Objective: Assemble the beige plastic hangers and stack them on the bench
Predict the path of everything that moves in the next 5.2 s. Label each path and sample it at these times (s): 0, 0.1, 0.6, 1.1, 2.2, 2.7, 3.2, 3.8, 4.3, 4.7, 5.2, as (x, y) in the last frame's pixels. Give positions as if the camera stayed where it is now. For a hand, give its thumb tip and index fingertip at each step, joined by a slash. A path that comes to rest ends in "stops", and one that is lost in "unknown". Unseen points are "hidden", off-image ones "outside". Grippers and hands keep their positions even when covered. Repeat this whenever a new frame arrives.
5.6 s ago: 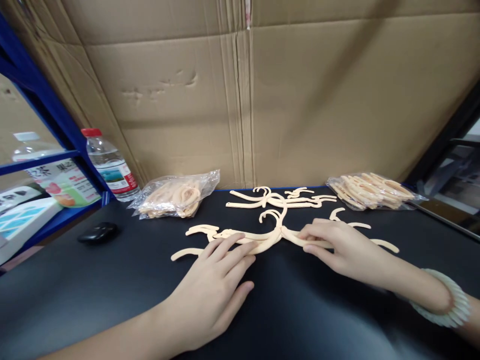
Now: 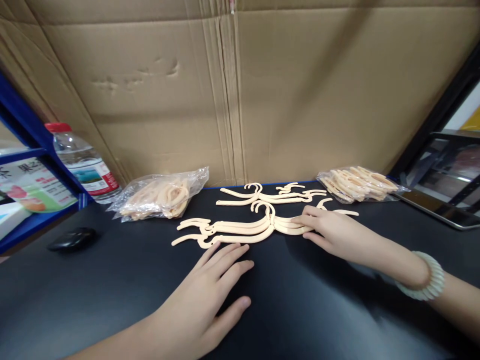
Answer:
beige plastic hanger: (257, 198) (257, 198) (257, 198) (257, 198) (257, 198) (257, 198) (257, 198) (257, 198) (258, 187) (273, 212) (288, 203)
beige hanger end piece: (283, 190) (283, 190) (283, 190) (283, 190) (279, 189) (270, 184) (215, 262) (222, 251) (207, 239) (182, 225) (184, 219)
left hand: (242, 298)/(257, 269) (242, 297)/(257, 269) (242, 299)/(255, 267) (243, 300)/(255, 269) (243, 302)/(255, 273) (242, 300)/(256, 276) (246, 262)/(246, 266) (246, 259)/(236, 263) (234, 255)/(228, 260) (214, 235)/(212, 240) (207, 227)/(204, 234)
right hand: (307, 230)/(294, 228) (307, 230)/(295, 229) (307, 231)/(295, 229) (306, 232)/(294, 228) (273, 190)/(276, 188) (282, 180)/(278, 180) (245, 277)/(255, 271) (288, 203)/(287, 203) (291, 195)/(292, 196) (308, 207)/(305, 203) (309, 214)/(308, 217)

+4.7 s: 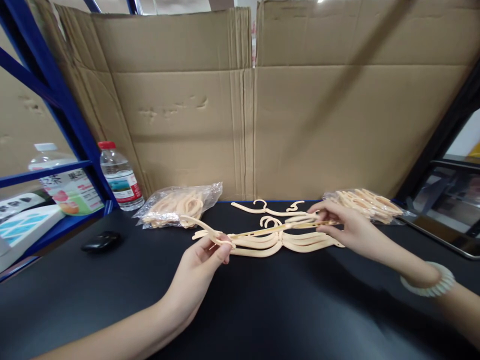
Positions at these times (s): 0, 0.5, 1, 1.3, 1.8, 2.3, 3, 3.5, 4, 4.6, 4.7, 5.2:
beige plastic hanger: (283, 226) (298, 218) (299, 219) (299, 219) (295, 221) (290, 224) (283, 232) (278, 214) (277, 209) (275, 233) (276, 240) (284, 248)
beige hanger end piece: (210, 231) (211, 226) (216, 226) (217, 227) (213, 228) (210, 229) (208, 227) (198, 237) (195, 242) (202, 260) (204, 248) (212, 249)
left hand: (235, 241)/(232, 246) (229, 235)/(226, 240) (232, 240)/(230, 246) (232, 242)/(230, 246) (231, 242)/(225, 247) (229, 244)/(223, 245) (229, 246)/(217, 245) (225, 245)/(220, 240) (222, 235)/(226, 236) (255, 323)/(272, 293) stops
right hand: (317, 223)/(314, 219) (318, 229)/(317, 233) (320, 226)/(317, 227) (320, 225)/(314, 224) (319, 225)/(314, 226) (319, 227)/(312, 230) (315, 232)/(308, 236) (315, 231)/(306, 232) (315, 227)/(311, 230) (314, 250)/(309, 253) (316, 254)/(311, 256) (331, 253)/(330, 257)

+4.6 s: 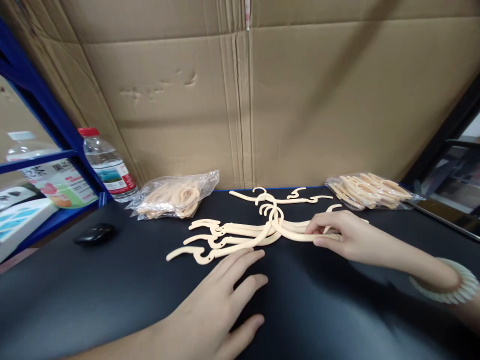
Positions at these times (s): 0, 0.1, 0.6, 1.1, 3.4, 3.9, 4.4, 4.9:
beige plastic hanger: (273, 222) (274, 229) (282, 237) stops
beige hanger end piece: (195, 252) (198, 240) (207, 240) stops
right hand: (314, 239)/(309, 242) (317, 242)/(311, 245) (332, 240)/(330, 245) (325, 233)/(324, 237) unknown

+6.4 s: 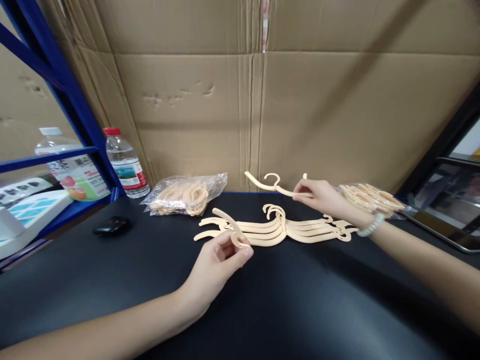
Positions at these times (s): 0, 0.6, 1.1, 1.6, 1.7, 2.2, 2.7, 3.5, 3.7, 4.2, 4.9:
beige plastic hanger: (276, 187) (302, 214) (311, 224) (315, 222) (316, 223) (307, 230) (301, 221) (301, 207) (291, 219) (286, 233) (283, 226)
beige hanger end piece: (235, 229) (220, 221) (224, 218) (231, 221) (232, 221) (225, 221) (216, 226) (218, 220) (211, 253) (218, 246) (217, 234)
left hand: (255, 247)/(247, 250) (245, 229)/(241, 232) (242, 227)/(241, 233) (245, 235)/(243, 241) (247, 236)/(244, 243) (247, 237)/(237, 242) (247, 237)/(235, 239) (262, 260)/(262, 276) (283, 330)/(302, 326) (270, 314)/(280, 283) (261, 268)/(263, 233)
right hand: (294, 197)/(297, 198) (321, 221)/(319, 219) (323, 232)/(312, 232) (326, 229)/(316, 228) (326, 229)/(316, 228) (322, 237)/(311, 235) (318, 235)/(311, 235) (316, 228)/(313, 230) (311, 234)/(309, 241) (306, 241)/(308, 249) (295, 234)/(297, 212)

